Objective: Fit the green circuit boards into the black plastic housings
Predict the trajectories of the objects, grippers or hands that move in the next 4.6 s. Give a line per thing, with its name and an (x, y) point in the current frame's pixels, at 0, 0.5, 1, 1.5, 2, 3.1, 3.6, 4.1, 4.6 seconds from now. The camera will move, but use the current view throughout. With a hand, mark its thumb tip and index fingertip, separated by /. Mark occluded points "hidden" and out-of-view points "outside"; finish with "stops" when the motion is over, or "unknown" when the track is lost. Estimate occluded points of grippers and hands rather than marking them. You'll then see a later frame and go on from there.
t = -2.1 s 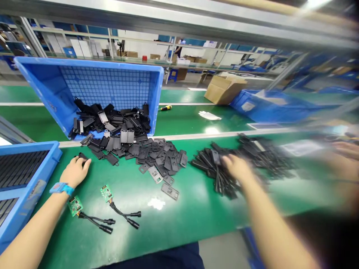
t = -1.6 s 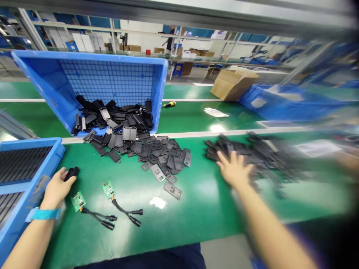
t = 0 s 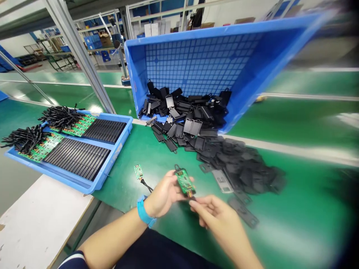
green circuit board with cables: (185, 182) (182, 184) (183, 188) (176, 178) (200, 186) hidden hidden hidden hidden
green circuit board with cables: (139, 172) (139, 172) (139, 172) (139, 172) (139, 172) (139, 172) (141, 174) (143, 177) (146, 179)
black plastic housing with loop: (183, 180) (181, 183) (181, 186) (172, 176) (197, 185) (202, 198) (328, 229) hidden hidden
flat black housing cover: (243, 212) (243, 212) (243, 212) (241, 216) (239, 215) (208, 198) (343, 235) hidden hidden
left hand: (178, 175)/(183, 175) (186, 177)/(183, 177) (192, 185)/(189, 184) (190, 177)/(188, 175) (203, 187)/(207, 188) (221, 209)/(217, 190) (245, 220)/(235, 193) (164, 151)/(164, 144) (154, 155)/(153, 148)
right hand: (191, 202)/(194, 205) (189, 198)/(189, 207) (195, 202)/(193, 210) (235, 217)/(234, 208) (257, 221)/(257, 222) (233, 201)/(222, 198) outside unknown

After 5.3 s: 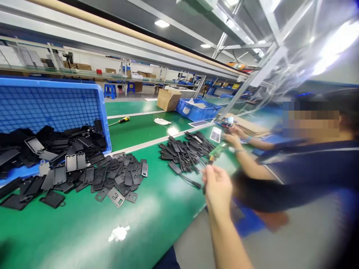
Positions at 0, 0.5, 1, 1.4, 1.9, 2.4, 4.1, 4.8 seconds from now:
green circuit board with cables: (216, 152) (80, 229) (66, 241) (67, 241) (71, 236) (73, 236) (81, 223) hidden
black plastic housing with loop: (49, 228) (79, 234) (77, 236) (78, 235) (80, 232) (83, 230) (84, 226) (86, 232)
right hand: (204, 167)/(204, 168) (106, 242)/(107, 246) (101, 246)/(101, 249) (97, 251)/(96, 253) (93, 240)/(94, 249) (92, 238)/(95, 257) (81, 231)/(93, 219) (84, 238)/(88, 223)

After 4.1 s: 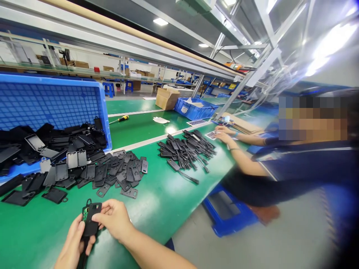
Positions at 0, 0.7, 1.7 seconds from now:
black plastic housing with loop: (89, 218) (91, 223) (96, 223)
left hand: (91, 219)/(90, 213) (93, 228)/(89, 209) (96, 234)/(90, 210)
right hand: (87, 222)/(97, 212) (90, 228)/(92, 215) (100, 222)/(104, 220)

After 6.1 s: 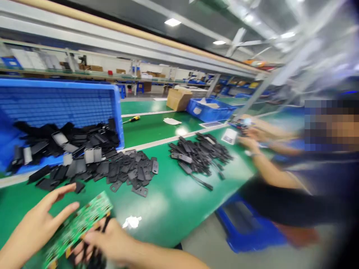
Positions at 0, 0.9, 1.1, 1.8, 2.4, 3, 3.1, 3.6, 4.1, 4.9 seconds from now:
strip of green circuit boards with cables: (79, 226) (85, 213) (86, 212) (84, 214) (58, 221) (60, 219) (60, 220) (65, 219) (71, 218) (73, 219)
left hand: (79, 205)/(77, 190) (54, 218)/(72, 205) (53, 219)/(70, 205) (46, 224)/(69, 208) (56, 231)/(61, 222) (57, 231)/(63, 209) (57, 231)/(64, 210) (62, 235)/(64, 212) (68, 233)/(69, 211) (65, 236)/(68, 214)
right hand: (78, 240)/(80, 252) (89, 235)/(92, 225) (88, 236)/(93, 226) (89, 236)/(96, 221) (50, 225)/(45, 224) (48, 235)/(39, 235) (47, 234)/(38, 237) (64, 220)/(65, 228) (69, 221)/(63, 221) (80, 210)/(82, 215)

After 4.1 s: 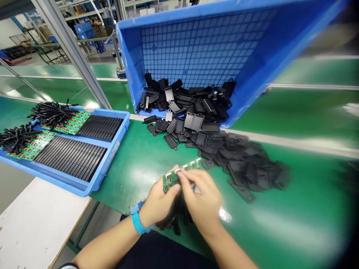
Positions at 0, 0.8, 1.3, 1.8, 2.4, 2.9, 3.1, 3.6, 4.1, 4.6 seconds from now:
strip of green circuit boards with cables: (182, 174) (183, 176) (186, 180) (183, 178) (184, 181) (184, 180) (182, 179) (182, 183) (181, 185) (176, 176)
left hand: (179, 184)/(177, 165) (178, 185)/(175, 167) (181, 190)/(180, 172) (176, 184)/(174, 167) (178, 189)/(177, 172) (176, 187)/(174, 171) (175, 186)/(171, 168) (173, 192)/(172, 176) (173, 193)/(173, 178) (167, 179)/(166, 165)
right hand: (182, 176)/(179, 172) (194, 174)/(193, 179) (196, 178)/(193, 174) (199, 181)/(198, 187) (205, 175)/(201, 174) (205, 179)/(205, 186) (213, 179)/(212, 184) (214, 173)/(211, 171) (213, 173)/(214, 177) (223, 201)/(224, 209)

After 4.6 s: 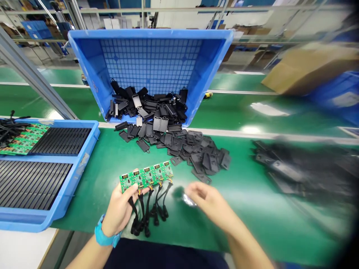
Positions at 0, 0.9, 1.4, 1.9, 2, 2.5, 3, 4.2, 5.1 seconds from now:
strip of green circuit boards with cables: (146, 176) (137, 171) (137, 170) hidden hidden hidden hidden hidden hidden
green circuit board with cables: hidden hidden hidden hidden (103, 176) (96, 185) (100, 179) (103, 178) (103, 178)
green circuit board with cables: hidden hidden hidden (162, 170) (160, 169) (159, 168) (157, 167) (155, 168) (152, 178)
right hand: (185, 189)/(187, 196) (156, 165)/(160, 173) (137, 171)/(139, 172) (133, 168)/(136, 170) (133, 163)/(136, 165) (135, 161)/(139, 154) (126, 168)/(126, 165) (163, 186)/(163, 190) (162, 192)/(159, 199)

